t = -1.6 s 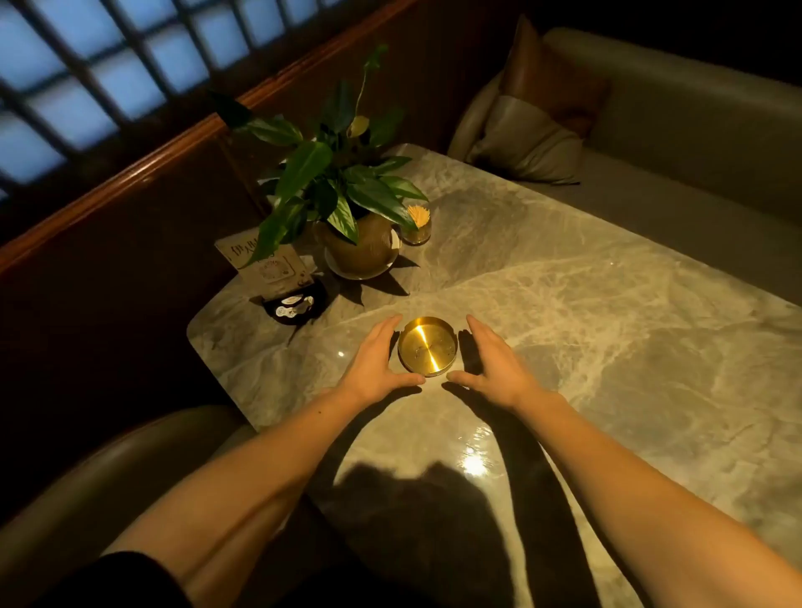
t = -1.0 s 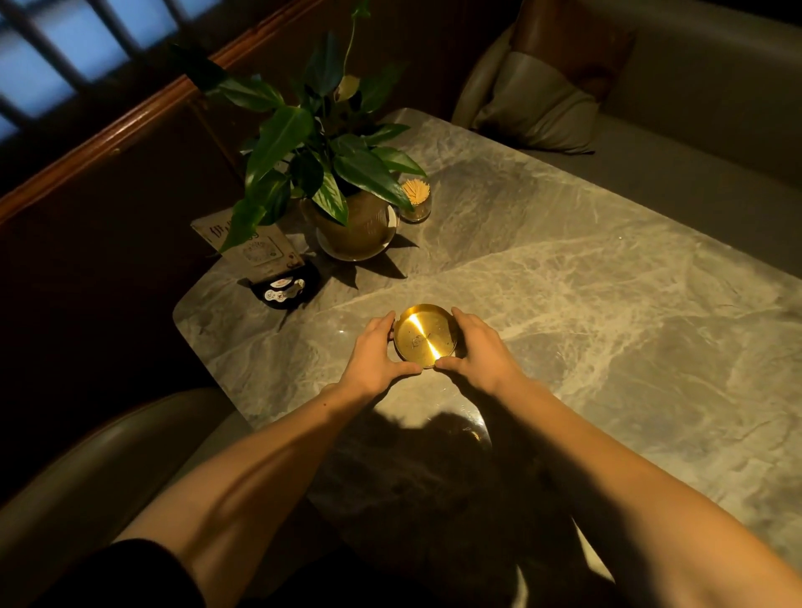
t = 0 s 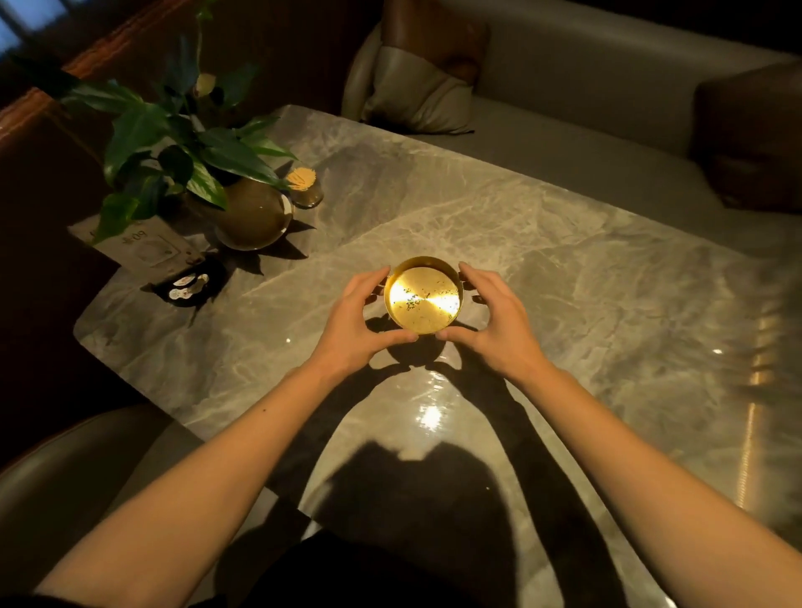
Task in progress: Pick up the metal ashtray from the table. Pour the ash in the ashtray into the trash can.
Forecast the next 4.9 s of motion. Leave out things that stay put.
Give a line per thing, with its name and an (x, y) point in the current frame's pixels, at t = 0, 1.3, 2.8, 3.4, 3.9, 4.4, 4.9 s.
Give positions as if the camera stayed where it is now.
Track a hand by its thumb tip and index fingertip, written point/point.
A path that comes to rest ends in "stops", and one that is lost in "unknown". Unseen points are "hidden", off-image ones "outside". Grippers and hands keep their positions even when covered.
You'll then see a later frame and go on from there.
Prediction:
round gold metal ashtray: (424, 296) outside outside outside outside outside outside
left hand: (415, 338)/(391, 271) outside outside outside outside outside outside
right hand: (436, 335)/(458, 265) outside outside outside outside outside outside

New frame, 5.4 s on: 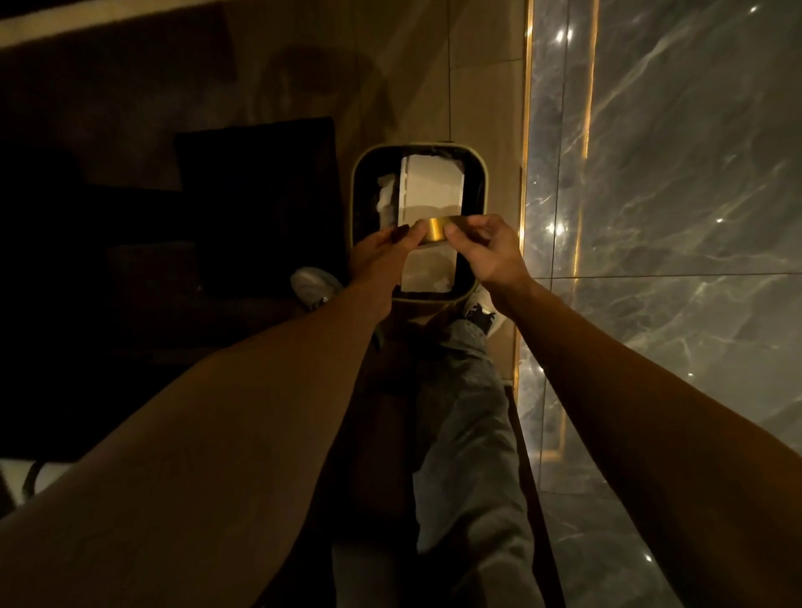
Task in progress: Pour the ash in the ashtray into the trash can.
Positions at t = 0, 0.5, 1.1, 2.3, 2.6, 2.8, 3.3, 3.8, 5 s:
left hand: (422, 226)/(417, 232) (415, 218)/(407, 234) (438, 253)/(404, 217) (442, 268)/(414, 199) (452, 263)/(424, 201) (450, 264)/(427, 204) (449, 258)/(422, 197) (451, 261)/(425, 203) (447, 262)/(423, 210)
right hand: (447, 230)/(462, 225) (457, 248)/(463, 226) (454, 245)/(447, 221) (451, 230)/(454, 203) (437, 229)/(437, 189) (435, 227)/(432, 186) (437, 227)/(438, 185) (442, 244)/(439, 202) (434, 203)/(438, 159)

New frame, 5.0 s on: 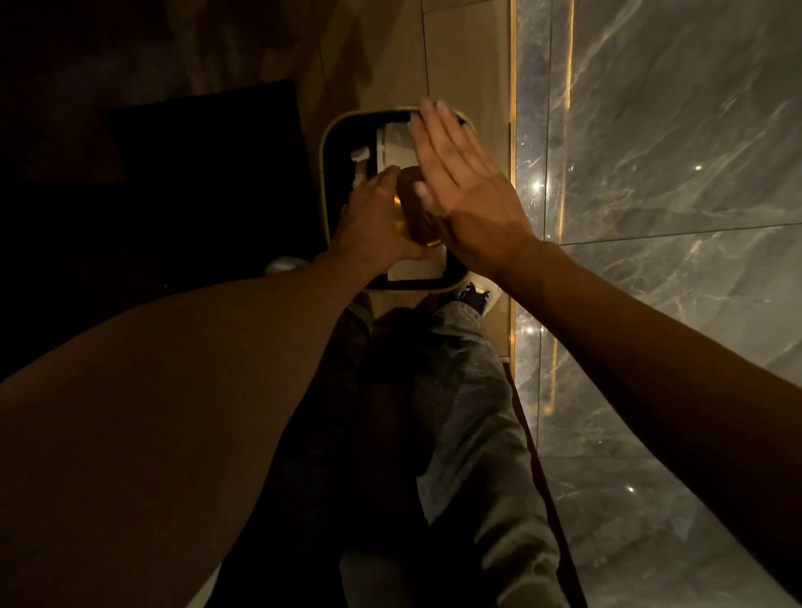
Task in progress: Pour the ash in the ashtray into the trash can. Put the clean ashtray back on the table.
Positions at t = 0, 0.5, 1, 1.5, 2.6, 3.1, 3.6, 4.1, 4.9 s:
round gold metal ashtray: (412, 208) (417, 207) (437, 211) (452, 206) hidden hidden hidden hidden hidden
left hand: (439, 250)/(406, 190) (444, 252)/(410, 180) (459, 258)/(414, 193) (440, 169)/(435, 198) unknown
right hand: (421, 184)/(422, 129) (428, 216)/(421, 165) (476, 202)/(461, 178) (495, 160)/(472, 179) unknown

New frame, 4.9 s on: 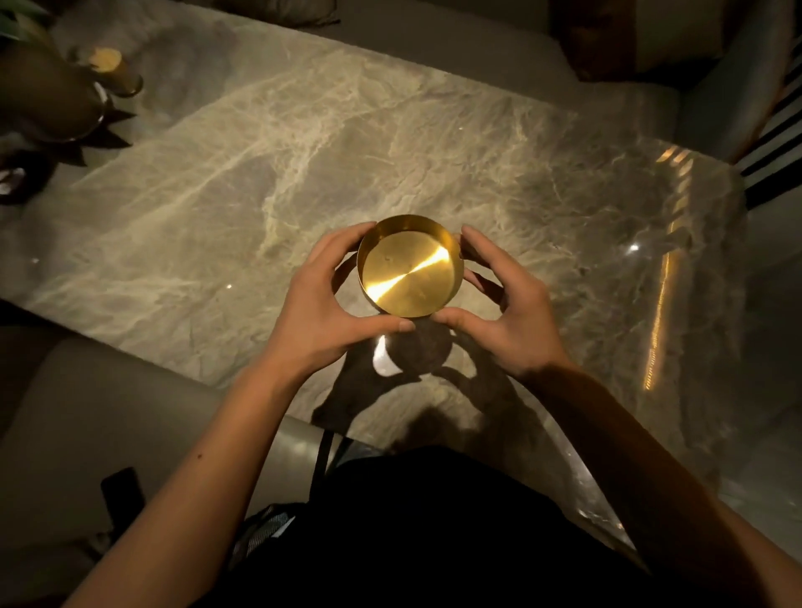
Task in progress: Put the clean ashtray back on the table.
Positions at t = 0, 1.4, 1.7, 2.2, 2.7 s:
round gold metal ashtray: (410, 267) outside outside outside outside
left hand: (411, 325)/(376, 228) outside (0, 270)/outside outside outside
right hand: (431, 317)/(459, 229) outside outside outside outside

